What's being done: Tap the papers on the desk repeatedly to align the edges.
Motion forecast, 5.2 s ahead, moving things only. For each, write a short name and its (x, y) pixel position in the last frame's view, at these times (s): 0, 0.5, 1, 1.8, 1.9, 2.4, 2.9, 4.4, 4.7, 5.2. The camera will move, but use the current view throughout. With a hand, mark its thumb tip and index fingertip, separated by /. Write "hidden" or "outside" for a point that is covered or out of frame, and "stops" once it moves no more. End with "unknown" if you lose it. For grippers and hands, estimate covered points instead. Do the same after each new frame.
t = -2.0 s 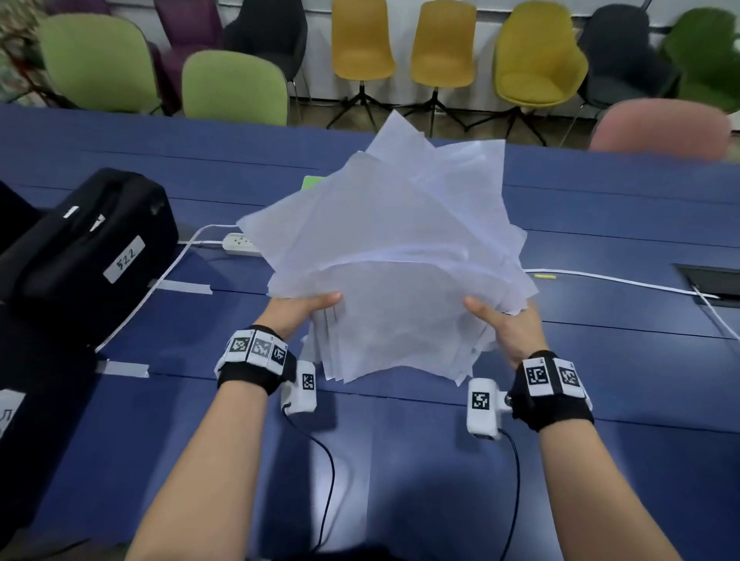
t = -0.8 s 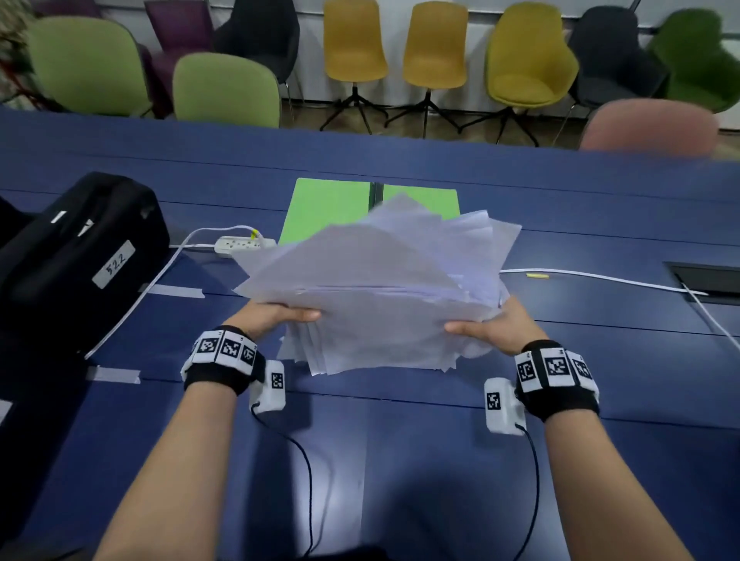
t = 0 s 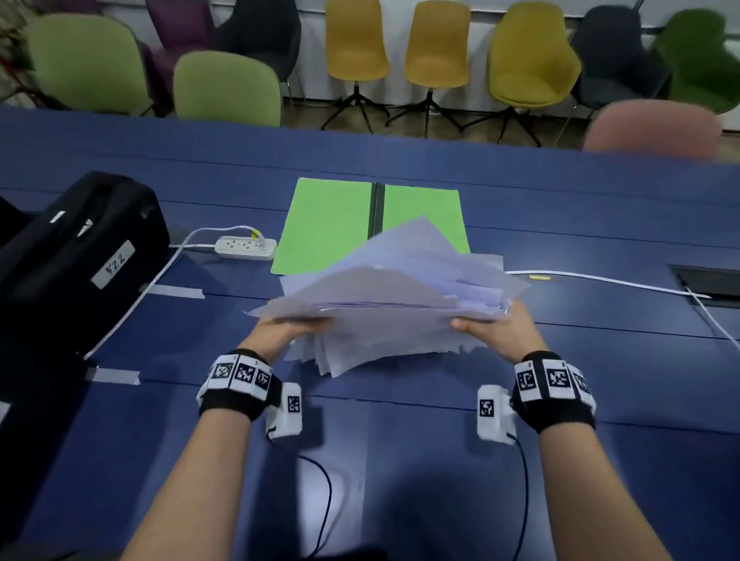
left hand: (337, 328)/(334, 306) (336, 326)/(327, 295) (349, 289)/(343, 266) (338, 318)/(330, 302) (343, 321)/(338, 308) (327, 295)/(328, 273) (349, 319)/(335, 325) (298, 437)/(294, 432) (277, 403)/(270, 399) (302, 387)/(289, 377)
right hand: (452, 326)/(456, 294) (440, 319)/(442, 289) (471, 281)/(482, 274) (456, 318)/(458, 298) (454, 322)/(456, 303) (459, 332)/(463, 297) (454, 322)/(460, 306) (427, 410)/(443, 406) (419, 406)/(425, 402) (431, 402)/(435, 394)

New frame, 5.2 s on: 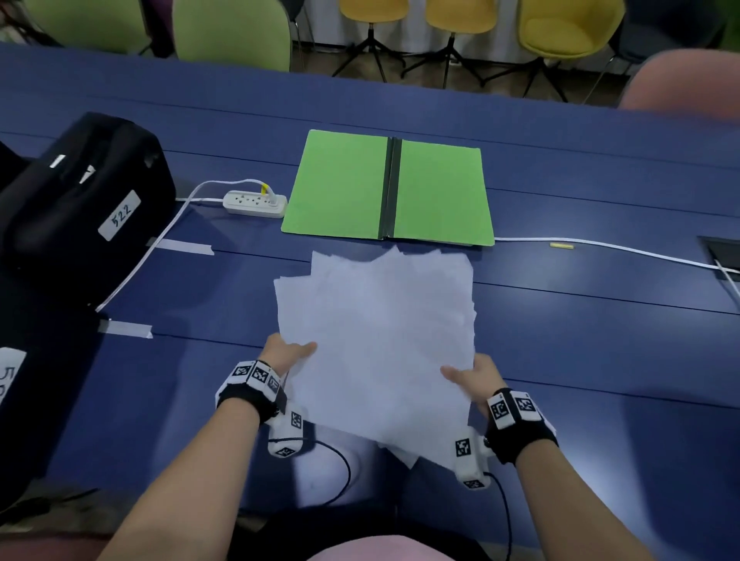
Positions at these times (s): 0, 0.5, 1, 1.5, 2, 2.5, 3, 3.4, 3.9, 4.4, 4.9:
left hand: (314, 347)/(301, 337) (318, 282)/(310, 272) (327, 313)/(342, 293) (316, 289)/(312, 278) (316, 269)/(317, 251) (307, 294)/(319, 264) (303, 288)/(315, 284) (329, 253)/(331, 245) (331, 229)/(332, 206) (344, 293)/(337, 280) (342, 261)/(340, 266)
right hand: (444, 367)/(448, 359) (455, 304)/(472, 295) (487, 333)/(484, 321) (479, 307)/(476, 299) (473, 326)/(480, 307) (475, 322)/(473, 291) (469, 315)/(492, 262) (465, 320)/(481, 291) (473, 311)/(480, 306) (473, 312)/(484, 298) (492, 277)/(505, 262)

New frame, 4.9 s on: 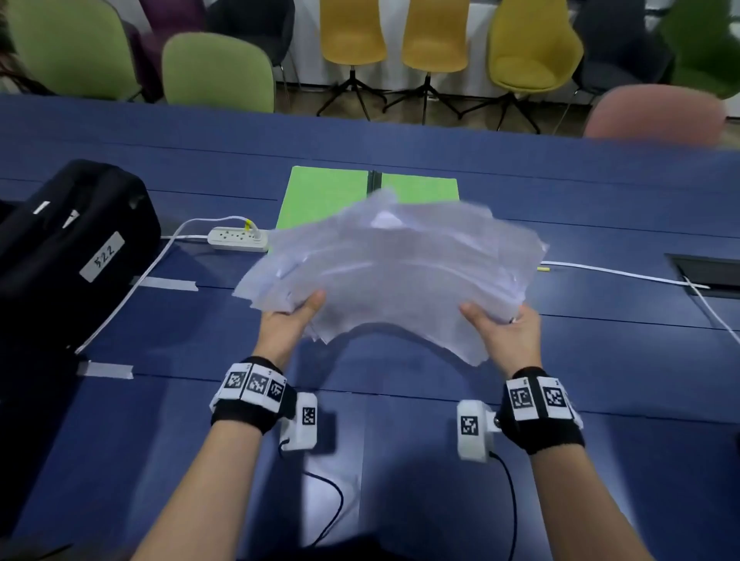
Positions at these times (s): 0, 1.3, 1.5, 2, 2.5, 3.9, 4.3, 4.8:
left hand: (321, 295)/(319, 300) (322, 266)/(319, 274) (337, 281)/(319, 272) (361, 308)/(322, 271) (323, 315)/(322, 319) (387, 285)/(367, 253) (313, 267)/(315, 279) (321, 329)/(273, 271)
right hand: (465, 305)/(477, 289) (467, 299)/(476, 283) (448, 331)/(484, 292) (442, 346)/(462, 292) (465, 358)/(469, 331) (442, 324)/(451, 312) (443, 330)/(452, 316) (472, 311)/(474, 309)

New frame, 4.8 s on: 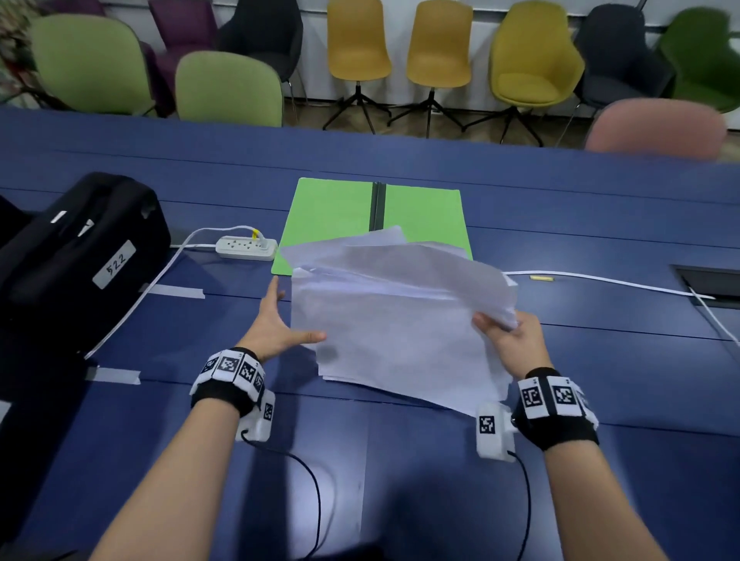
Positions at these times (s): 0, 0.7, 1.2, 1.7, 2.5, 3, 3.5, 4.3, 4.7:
left hand: (325, 336)/(279, 279) (334, 333)/(328, 316) (341, 327)/(330, 307) (334, 339)/(330, 318) (333, 338)/(334, 320) (337, 340)/(338, 322) (343, 315)/(337, 322) (319, 330)/(296, 334) (344, 353)/(351, 366)
right hand: (474, 319)/(476, 317) (459, 327)/(464, 327) (474, 277)/(472, 269) (407, 291)/(393, 282) (442, 302)/(406, 288) (420, 307)/(394, 304) (382, 342)/(399, 233) (448, 350)/(458, 339) (432, 364)/(442, 356)

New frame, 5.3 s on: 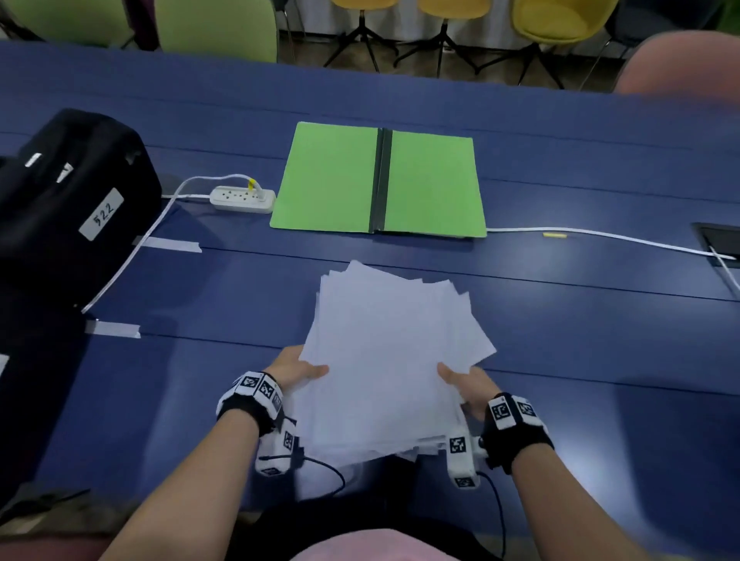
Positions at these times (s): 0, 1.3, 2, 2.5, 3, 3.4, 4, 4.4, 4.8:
left hand: (331, 370)/(330, 356) (313, 355)/(306, 364) (340, 359)/(336, 363) (312, 366)/(312, 372) (309, 368)/(312, 369) (324, 357)/(312, 365) (343, 365)/(327, 355) (343, 333)/(334, 311) (358, 259)/(347, 232)
right hand: (437, 358)/(445, 374) (510, 212)/(489, 224) (428, 341)/(431, 327) (479, 354)/(484, 370) (501, 289)/(489, 296) (496, 334)/(501, 328) (443, 377)/(468, 369) (425, 363)/(430, 346) (449, 269)/(464, 250)

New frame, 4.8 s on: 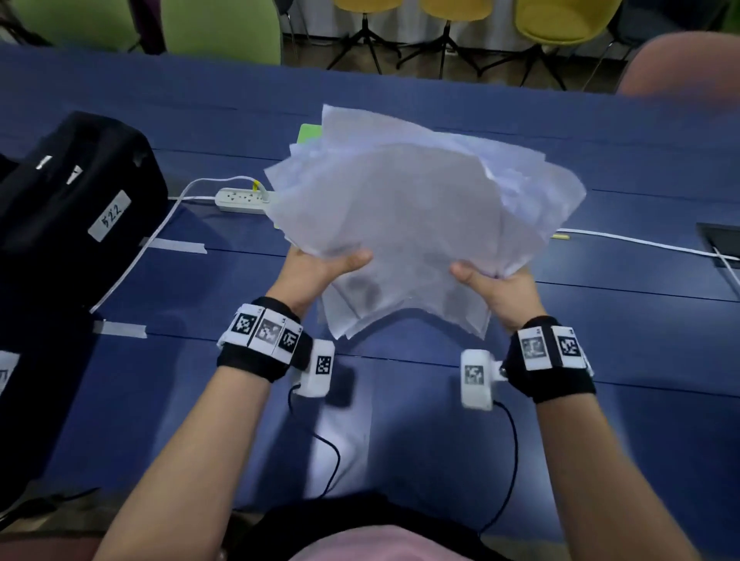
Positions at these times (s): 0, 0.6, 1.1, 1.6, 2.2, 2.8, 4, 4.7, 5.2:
left hand: (361, 259)/(350, 233) (381, 214)/(369, 206) (370, 201)/(344, 211) (407, 182)/(373, 214) (364, 182)/(355, 223) (386, 215)/(375, 243) (378, 213)/(377, 235) (365, 281)/(352, 268) (293, 234)/(303, 237)
right hand: (451, 269)/(466, 250) (464, 241)/(478, 232) (502, 229)/(488, 249) (511, 228)/(510, 237) (457, 264)/(482, 237) (495, 235)/(473, 243) (456, 266)/(463, 269) (450, 284)/(447, 289) (473, 267)/(470, 275)

